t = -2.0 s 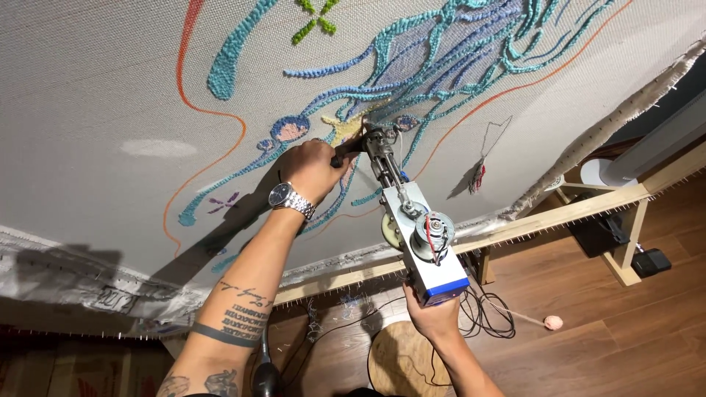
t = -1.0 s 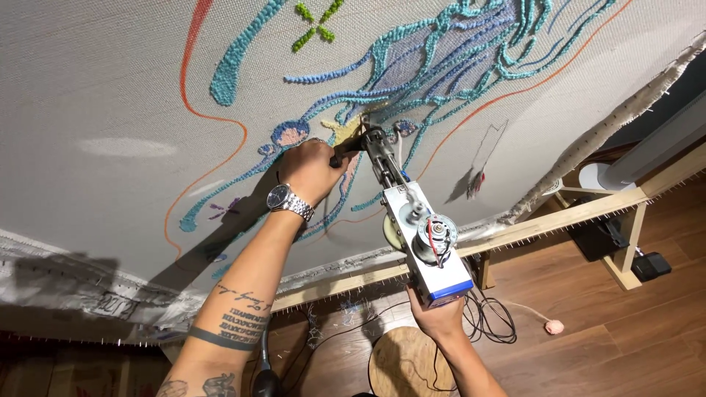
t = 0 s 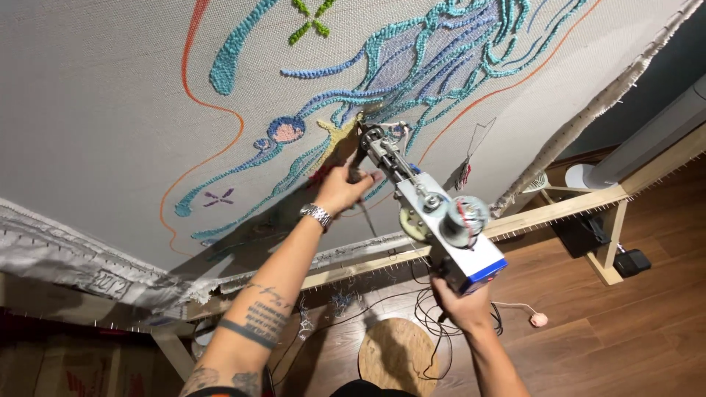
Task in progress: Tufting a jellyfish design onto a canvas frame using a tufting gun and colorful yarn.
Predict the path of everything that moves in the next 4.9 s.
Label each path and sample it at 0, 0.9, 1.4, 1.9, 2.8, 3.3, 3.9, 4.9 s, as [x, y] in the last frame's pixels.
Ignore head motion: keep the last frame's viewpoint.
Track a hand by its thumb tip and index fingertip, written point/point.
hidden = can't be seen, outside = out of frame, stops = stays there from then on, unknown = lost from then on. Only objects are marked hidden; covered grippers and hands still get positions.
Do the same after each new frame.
silver and blue tufting gun: [437, 218] [518, 237] [549, 238] [543, 245] [502, 271] [552, 326] [455, 308] [411, 333]
pale pink yarn strand: [403, 138] [461, 154] [457, 193] [472, 203] [425, 217] [465, 288] [535, 350] [550, 245]
left hand: [377, 178]/[369, 187] [454, 202]/[458, 206] [467, 202]/[472, 200] [369, 151]/[384, 157] [434, 262]/[428, 269] [441, 315]/[448, 333] [385, 339]/[385, 331] [345, 383]/[359, 385]
right hand: [434, 276]/[446, 259] [521, 304]/[520, 282] [544, 305]/[541, 286] [538, 309]/[534, 283] [551, 340]/[548, 325] outside [555, 363]/[572, 370] [582, 221]/[568, 195]

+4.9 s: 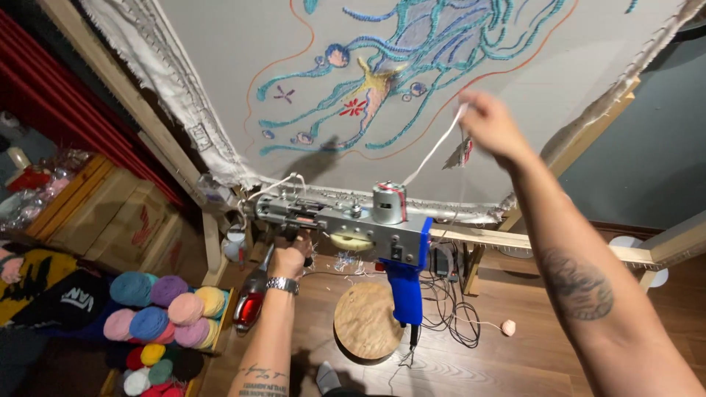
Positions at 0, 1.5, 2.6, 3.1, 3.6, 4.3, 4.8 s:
silver and blue tufting gun: [362, 229] [434, 151] [456, 153] [454, 150] [464, 154] stops
pale pink yarn strand: [441, 141] [364, 164] [378, 165] [371, 164] [384, 165] stops
left hand: [304, 235]/[312, 244] [383, 145]/[387, 148] [396, 148]/[403, 149] [393, 152]/[399, 152] [397, 149]/[403, 153] [403, 146]/[403, 155] [401, 154]/[404, 157]
right hand: [460, 125]/[457, 109] [429, 178]/[431, 178] [443, 182]/[448, 186] [441, 178]/[451, 179] [462, 194]/[473, 194] [461, 190]/[468, 189] [458, 187]/[467, 188]

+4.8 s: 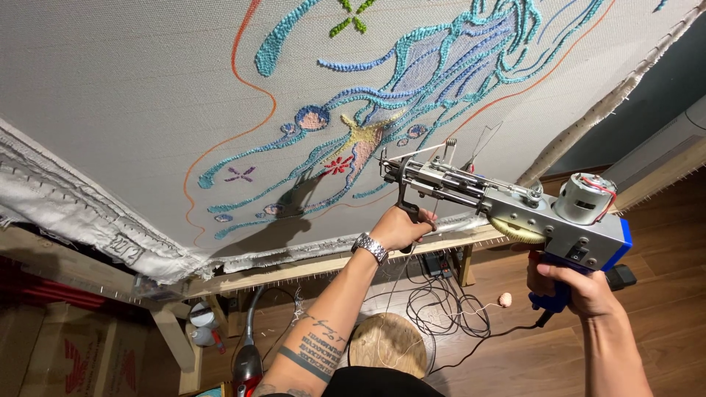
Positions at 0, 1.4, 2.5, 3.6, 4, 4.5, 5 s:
silver and blue tufting gun: [527, 217] [530, 219] [534, 219] [537, 221] [537, 222] [497, 232] [481, 227]
pale pink yarn strand: [418, 240] [422, 238] [423, 237] [425, 237] [426, 237] [411, 231] [400, 232]
left hand: [434, 226]/[436, 227] [442, 211]/[443, 208] [444, 210]/[447, 207] [447, 212]/[449, 208] [448, 210]/[452, 208] [420, 204]/[402, 225] [409, 200]/[386, 218]
right hand: [540, 269]/[551, 267] [542, 271]/[532, 260] [542, 271]/[541, 266] [546, 272]/[540, 270] [547, 273]/[538, 264] [498, 286]/[500, 274] [486, 280]/[486, 271]

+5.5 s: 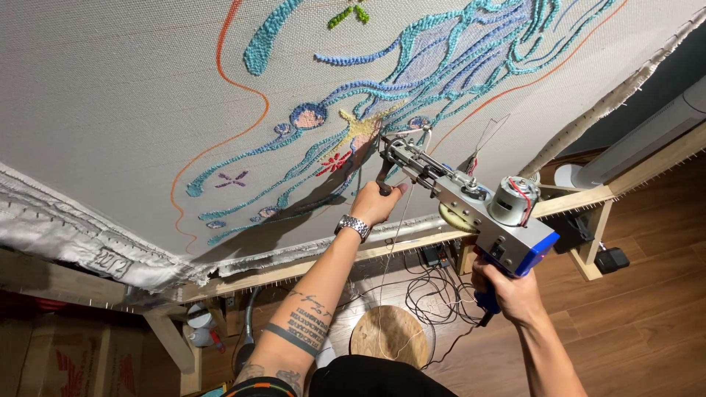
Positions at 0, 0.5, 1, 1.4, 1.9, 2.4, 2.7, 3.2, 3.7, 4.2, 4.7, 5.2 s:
silver and blue tufting gun: [477, 213] [418, 210] [413, 211] [416, 211] [414, 211] [416, 212] [416, 213] [423, 214] [484, 225] [528, 239] [516, 234] [512, 228]
pale pink yarn strand: [402, 218] [387, 217] [403, 135] [413, 147] [405, 138] [406, 137] [411, 140] [407, 137] [436, 149] [430, 228] [423, 230] [415, 228]
left hand: [402, 191]/[395, 207] [358, 176]/[346, 179] [351, 158]/[331, 169] [350, 148]/[328, 165] [351, 146]/[330, 153] [352, 144]/[329, 152] [351, 142]/[330, 148] [356, 151]/[335, 167] [422, 196]/[427, 194] [447, 202]/[455, 205] [433, 208]/[441, 208] [430, 199]/[439, 200]
right hand: [474, 265]/[474, 265] [430, 270]/[437, 248] [403, 263]/[407, 265] [402, 266]/[399, 270] [401, 268]/[397, 275] [404, 267]/[406, 254] [404, 270]/[404, 262] [411, 270]/[416, 261] [481, 286]/[483, 268] [520, 301]/[514, 279] [515, 294]/[498, 269] [510, 287]/[503, 270]

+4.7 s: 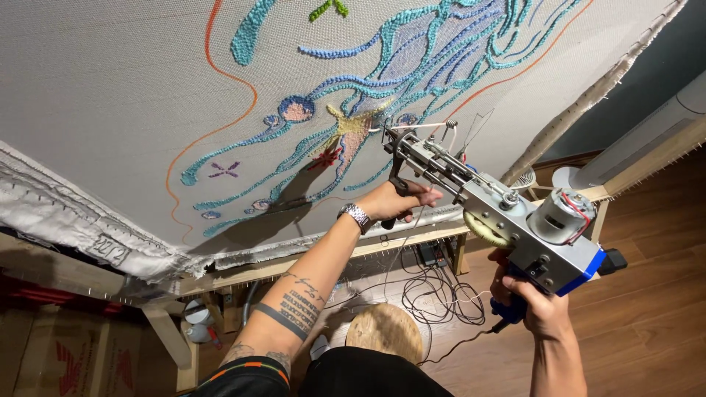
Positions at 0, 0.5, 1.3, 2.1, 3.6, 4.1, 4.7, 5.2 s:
silver and blue tufting gun: [509, 221] [505, 216] [508, 214] [510, 218] [490, 229] [482, 226] [472, 217] [432, 216]
pale pink yarn strand: [418, 217] [410, 216] [412, 217] [409, 222] [409, 222] [395, 222] [395, 218] [386, 212]
left hand: [428, 197]/[436, 197] [425, 188]/[434, 190] [427, 191]/[439, 195] [423, 202]/[430, 210] [422, 201]/[425, 199] [412, 193]/[386, 203] [403, 189]/[383, 202] [377, 175]/[352, 187]
right hand: [506, 278]/[490, 255] [503, 273]/[497, 257] [506, 274]/[492, 255] [509, 273]/[489, 247] [493, 290]/[492, 273] [490, 284]/[490, 272] [478, 274]/[479, 262] [429, 271]/[443, 251]

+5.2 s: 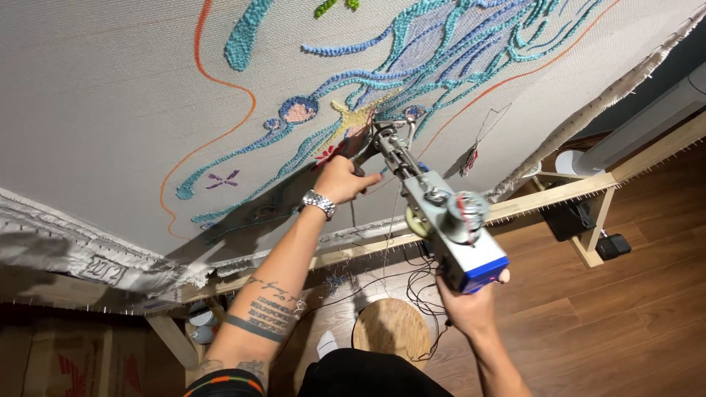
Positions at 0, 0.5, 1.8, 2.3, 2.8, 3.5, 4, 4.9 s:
silver and blue tufting gun: [441, 218] [434, 221] [420, 197] [428, 201] [420, 202] [422, 204] [423, 204] [499, 221]
pale pink yarn strand: [393, 215] [394, 217] [391, 223] [411, 124] [409, 126] [411, 127] [411, 124] [426, 211]
left hand: [384, 176]/[358, 189] [372, 170]/[338, 172] [353, 150]/[342, 156] [354, 148]/[341, 152] [355, 142]/[333, 142] [361, 132]/[332, 144] [361, 131]/[335, 137] [441, 186]/[444, 193]
right hand: [439, 275]/[453, 254] [431, 284]/[436, 276] [439, 263]/[448, 247] [410, 258]/[413, 255] [410, 261]/[413, 260] [411, 265]/[416, 252] [414, 263]/[420, 252] [499, 290]/[497, 276]

